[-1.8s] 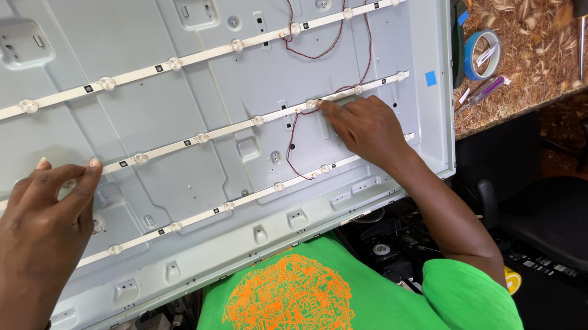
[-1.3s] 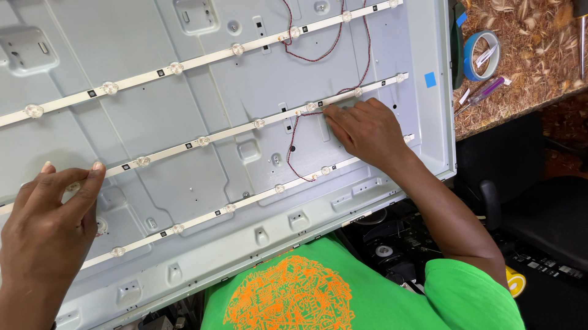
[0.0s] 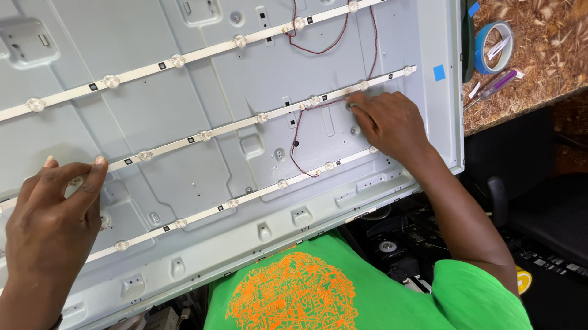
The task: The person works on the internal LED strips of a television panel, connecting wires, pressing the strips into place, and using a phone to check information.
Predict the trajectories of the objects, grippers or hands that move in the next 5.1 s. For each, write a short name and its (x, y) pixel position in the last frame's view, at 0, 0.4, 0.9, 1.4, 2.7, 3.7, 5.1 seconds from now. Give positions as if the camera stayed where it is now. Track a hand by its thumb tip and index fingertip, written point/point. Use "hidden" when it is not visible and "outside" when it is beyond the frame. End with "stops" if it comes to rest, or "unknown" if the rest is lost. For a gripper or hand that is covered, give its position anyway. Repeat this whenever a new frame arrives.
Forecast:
long red and black wire: (349, 95) (346, 96) (346, 96) (350, 103) (353, 103) (357, 95) (362, 83)
right hand: (357, 111)/(354, 108) (361, 116)/(345, 102) (360, 111)/(344, 102) (352, 109)/(356, 108) (364, 107)/(374, 106) (375, 96)/(373, 90) (298, 104)/(291, 98)

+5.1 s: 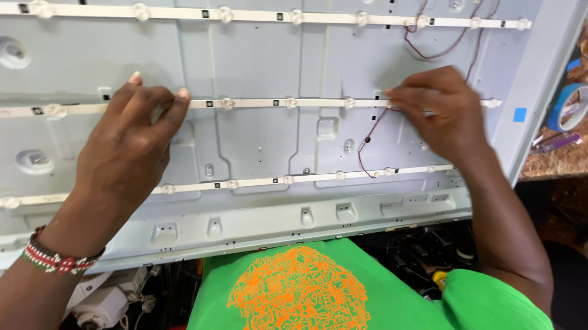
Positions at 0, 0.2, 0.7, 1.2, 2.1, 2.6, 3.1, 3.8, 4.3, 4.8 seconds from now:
white LED strip: (260, 103) (260, 102) (261, 104) (262, 101) (255, 101) (255, 100) (251, 99) (251, 106) (237, 105) (126, 112)
left hand: (155, 118)/(186, 100) (157, 118)/(185, 101) (149, 121)/(186, 102) (153, 117)/(186, 99) (153, 124)/(184, 95) (160, 126)/(186, 94) (157, 122)/(183, 95) (135, 104)/(149, 106) (161, 110)/(173, 119) (187, 114)/(186, 123)
right hand: (394, 104)/(392, 95) (374, 108)/(369, 104) (374, 106)/(369, 105) (365, 105)/(374, 117) (273, 112)/(265, 102) (268, 103)/(257, 103) (272, 101)/(251, 105) (289, 100)/(259, 108) (187, 112)/(180, 98) outside

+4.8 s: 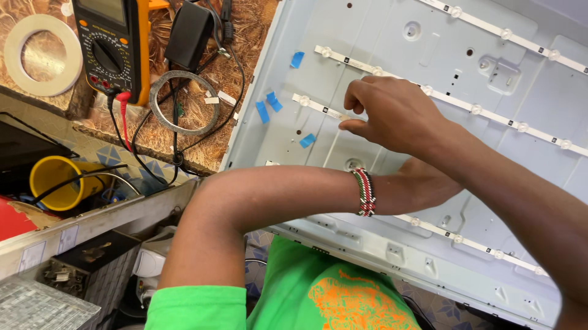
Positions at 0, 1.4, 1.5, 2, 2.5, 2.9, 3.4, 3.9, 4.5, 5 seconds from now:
white LED strip: (455, 163) (472, 175) (471, 175) (464, 173) (460, 174) (476, 184) (470, 180) (474, 179) (475, 175) (473, 172)
left hand: (454, 175)/(448, 180) (303, 104)/(309, 99) (301, 101)/(308, 96) (287, 84)/(275, 43) (307, 99)/(277, 23) (303, 92)/(285, 17) (306, 92)/(287, 20) (303, 94)/(274, 18) (302, 91)/(271, 28) (306, 97)/(275, 22)
right hand: (350, 129)/(356, 115) (340, 122)/(347, 118) (339, 121)/(346, 117) (340, 121)/(345, 115) (347, 121)/(351, 114) (435, 165)/(435, 150) (417, 159)/(422, 146) (390, 155)/(392, 134) (320, 137)/(323, 110) (394, 147)/(397, 123)

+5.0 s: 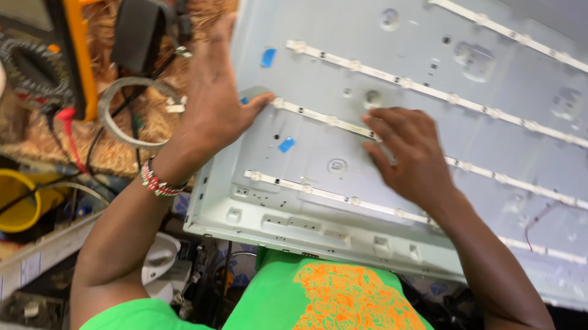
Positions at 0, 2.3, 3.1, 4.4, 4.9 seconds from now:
white LED strip: (446, 160) (493, 179) stops
white LED strip: (474, 106) (506, 125) (481, 118) (490, 125) (492, 124)
left hand: (275, 100)/(230, 20) (298, 53)/(314, 36) (543, 150)/(551, 151) (564, 152)/(559, 159) (566, 155)/(561, 160)
right hand: (370, 147)/(372, 123) outside (574, 165)/(579, 162) (585, 164)/(587, 166) (586, 167)/(587, 169)

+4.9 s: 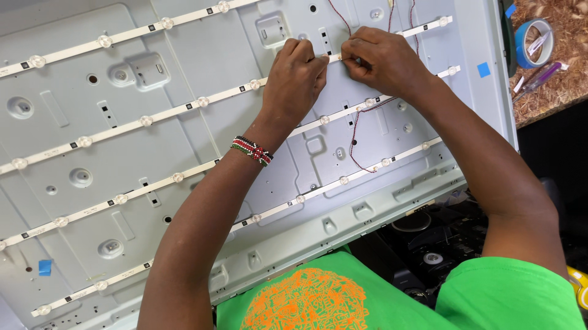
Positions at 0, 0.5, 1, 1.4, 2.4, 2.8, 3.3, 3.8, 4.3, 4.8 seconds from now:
white LED strip: (230, 93) (231, 96) (229, 97) (230, 97) (231, 98) (230, 95) (228, 93) (230, 88) (216, 90) (206, 105)
red and black wire with connector: (350, 36) (350, 35) (346, 36) (347, 44) (348, 59) (367, 7) (371, 65) (371, 65) (371, 65) (383, 40)
left hand: (320, 66)/(319, 74) (326, 65)/(325, 70) (326, 61)/(319, 71) (326, 63)/(319, 75) (328, 64)/(320, 75) (324, 68)/(322, 66) (333, 65)/(325, 63) (327, 57)/(315, 60) (311, 63)/(307, 62) (302, 69)/(299, 61)
right hand: (353, 60)/(349, 64) (345, 61)/(348, 61) (348, 59)/(344, 63) (345, 62)/(348, 65) (351, 66)/(351, 69) (364, 14)/(375, 17) (408, 42)/(402, 18) (415, 27)/(406, 28) (412, 33)/(412, 20) (380, 47)/(385, 45)

